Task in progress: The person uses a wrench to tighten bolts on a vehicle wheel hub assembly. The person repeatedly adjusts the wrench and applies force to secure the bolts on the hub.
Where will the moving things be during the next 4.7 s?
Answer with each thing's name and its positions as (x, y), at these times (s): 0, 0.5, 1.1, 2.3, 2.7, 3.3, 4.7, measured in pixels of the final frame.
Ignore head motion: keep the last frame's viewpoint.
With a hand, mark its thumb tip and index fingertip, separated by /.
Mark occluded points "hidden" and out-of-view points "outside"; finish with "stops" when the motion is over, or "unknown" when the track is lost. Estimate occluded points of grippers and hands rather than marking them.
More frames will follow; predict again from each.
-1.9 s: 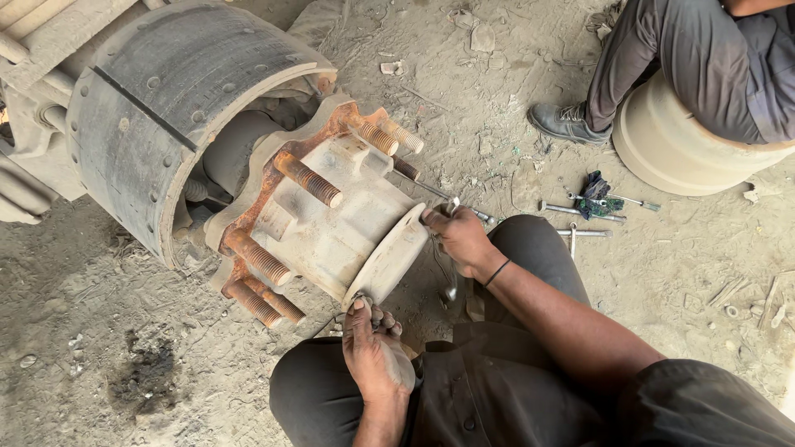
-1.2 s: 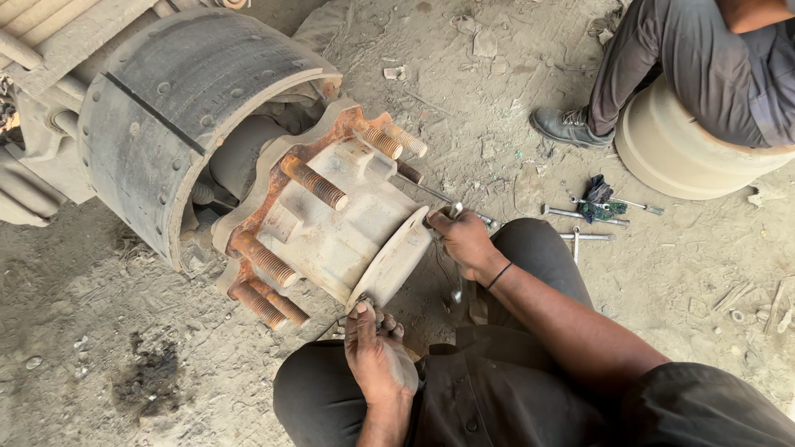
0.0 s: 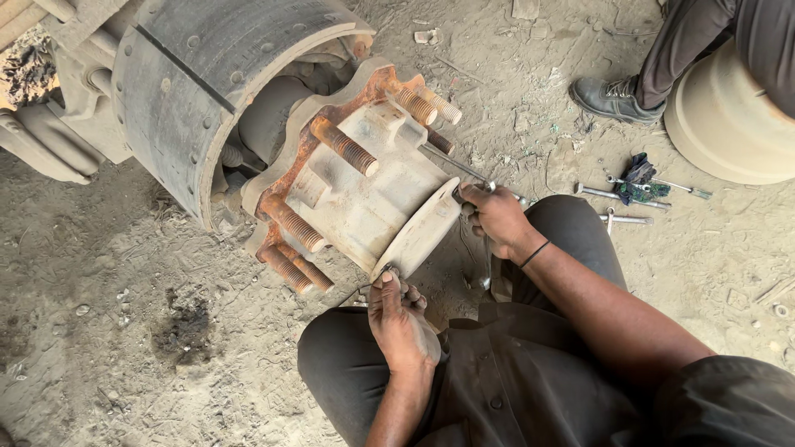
left hand: (387, 275)/(393, 275) (391, 273)/(395, 271) (392, 272)/(400, 270) (399, 269)/(403, 270) (400, 267)/(408, 269) (403, 267)/(407, 268) (397, 266)/(401, 265)
right hand: (461, 188)/(463, 199) (462, 187)/(467, 196) (464, 188)/(469, 194) (467, 183)/(472, 191) (472, 182)/(475, 193) (471, 179)/(476, 191) (479, 183)/(473, 192)

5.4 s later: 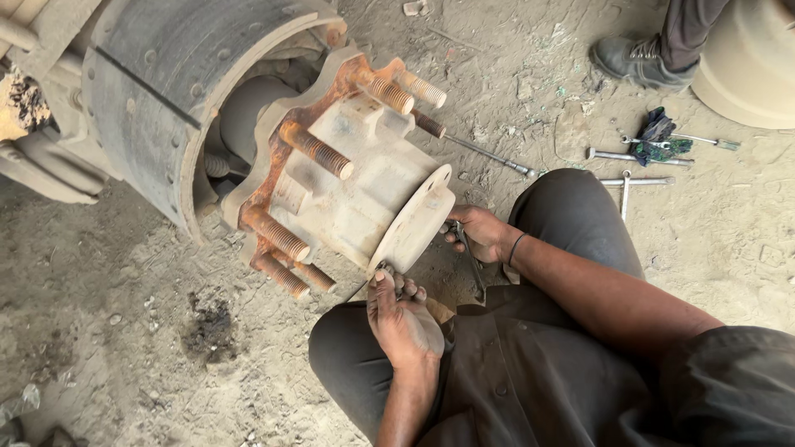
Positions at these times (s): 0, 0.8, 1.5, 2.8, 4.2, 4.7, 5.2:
silver offset ring wrench: (470, 258) (457, 248) (464, 255) (467, 92) hidden hidden (489, 248)
handful of small bolts: (401, 291) (409, 287) hidden hidden hidden hidden (438, 300)
left hand: (380, 274)/(387, 274) (387, 269)/(393, 265) (394, 266)/(400, 266) (398, 271)/(406, 266) (368, 187)/(357, 196) (487, 257)/(498, 247) (433, 276)/(445, 272)
right hand: (442, 210)/(436, 217) (438, 220)/(432, 230) (442, 219)/(438, 228) (433, 93)/(438, 91) (416, 236)/(419, 233) (444, 294)/(439, 287) (455, 257)/(455, 253)

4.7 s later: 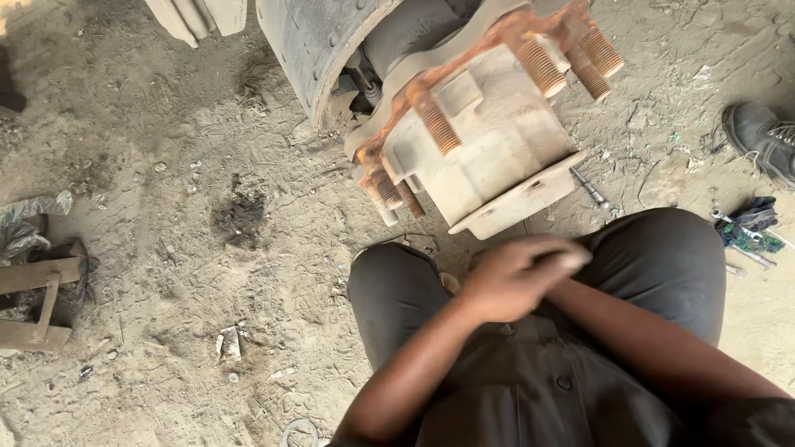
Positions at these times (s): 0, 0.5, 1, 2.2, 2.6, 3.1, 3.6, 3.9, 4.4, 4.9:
silver offset ring wrench: hidden (567, 253) (580, 196) (666, 144) (632, 157) (539, 203) (465, 259) (713, 132) (637, 144) (632, 145)
handful of small bolts: hidden (479, 280) (498, 268) (539, 261) (534, 251) (509, 259) (492, 264) stops
left hand: (572, 260)/(581, 255) (487, 256)/(497, 258) (509, 245)/(517, 249) (534, 223)/(568, 241) (529, 217)/(558, 194) (537, 249)/(545, 257) (481, 245)/(492, 244) (490, 245)/(500, 241) (492, 240)/(502, 235) (493, 237)/(504, 233)
right hand: (477, 278)/(474, 271) (527, 247)/(527, 243) (541, 181)/(563, 183) (669, 139)/(647, 138) (649, 141)/(637, 147) (529, 204)/(536, 198) (475, 265)/(474, 252) (657, 148)/(626, 151) (654, 124)/(643, 133) (648, 120)/(639, 131)

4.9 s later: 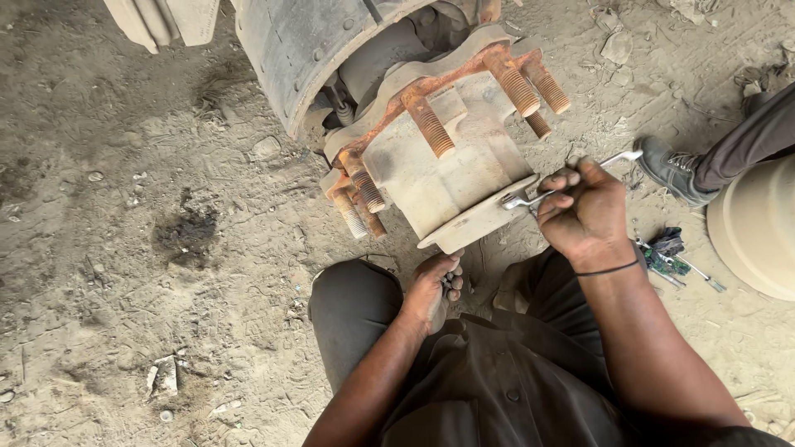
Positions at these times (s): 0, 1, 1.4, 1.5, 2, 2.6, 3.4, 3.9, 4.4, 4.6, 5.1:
silver offset ring wrench: (574, 178) (607, 155) (490, 253) (445, 262) (533, 255) (522, 239) (529, 238) (530, 231) (538, 230) (535, 231) (541, 236)
right hand: (586, 157)/(580, 166) (635, 139)/(609, 157) (498, 240)/(487, 231) (445, 275)/(445, 261) (506, 212)/(519, 206) (508, 207)/(525, 202) stops

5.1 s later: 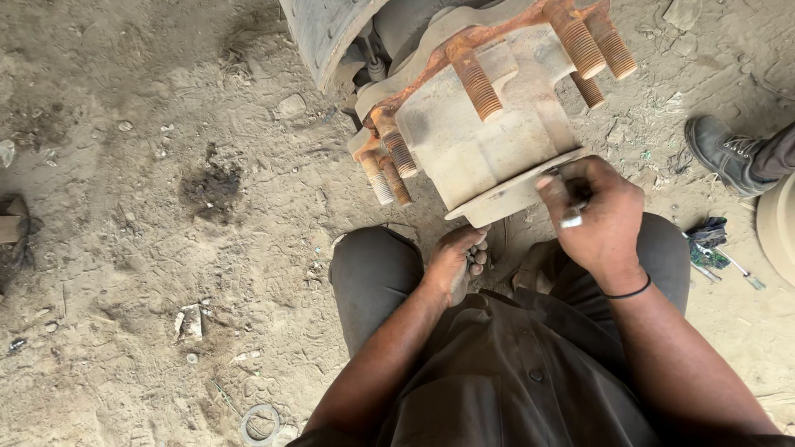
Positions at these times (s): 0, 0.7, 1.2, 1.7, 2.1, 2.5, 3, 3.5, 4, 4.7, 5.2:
silver offset ring wrench: (574, 216) (572, 218) (567, 270) (629, 209) (624, 166) (567, 206) (433, 277) (544, 220) (545, 218) (544, 212) (555, 210)
handful of small bolts: (472, 255) (474, 258) (479, 260) (479, 258) (478, 258) (477, 258) (478, 256) (478, 255) (480, 257) (499, 246) (494, 252)
left hand: (480, 232)/(489, 230) (483, 234)/(488, 234) (485, 234)/(497, 235) (487, 234)/(499, 238) (487, 233)/(496, 234) (486, 234)/(491, 235) (463, 255)/(475, 237) (487, 237)/(491, 238) (486, 239)/(490, 240) (506, 227)/(515, 228) (500, 231)/(509, 229)
right hand: (542, 182)/(563, 183) (550, 182)/(570, 186) (517, 242)/(533, 238) (634, 175)/(579, 212) (658, 120)/(615, 174) (520, 216)/(512, 208) (425, 286)/(420, 273) (504, 202)/(522, 197) (505, 201)/(523, 204) (530, 203)/(549, 202) (526, 203)/(542, 200)

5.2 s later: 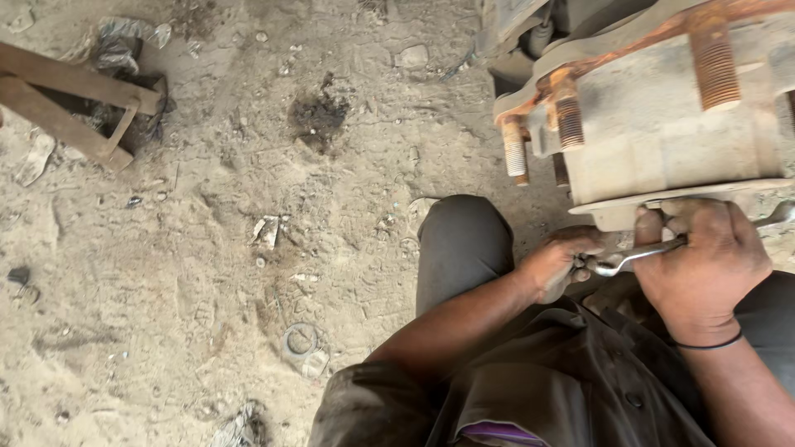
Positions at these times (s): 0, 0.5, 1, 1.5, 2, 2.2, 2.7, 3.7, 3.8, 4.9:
handful of small bolts: (580, 263) (568, 266) stops
left hand: (595, 244)/(605, 245) (580, 247)/(586, 253) (578, 247)/(585, 253) (578, 246)/(585, 255) (582, 246)/(588, 249) stops
right hand: (656, 222)/(677, 225) (635, 216)/(665, 220) (631, 212)/(659, 223) (634, 211)/(657, 222) (635, 213)/(663, 225) (638, 212)/(668, 221) (634, 213)/(663, 226) (628, 213)/(667, 223) (628, 213)/(666, 224) (630, 211)/(664, 216)

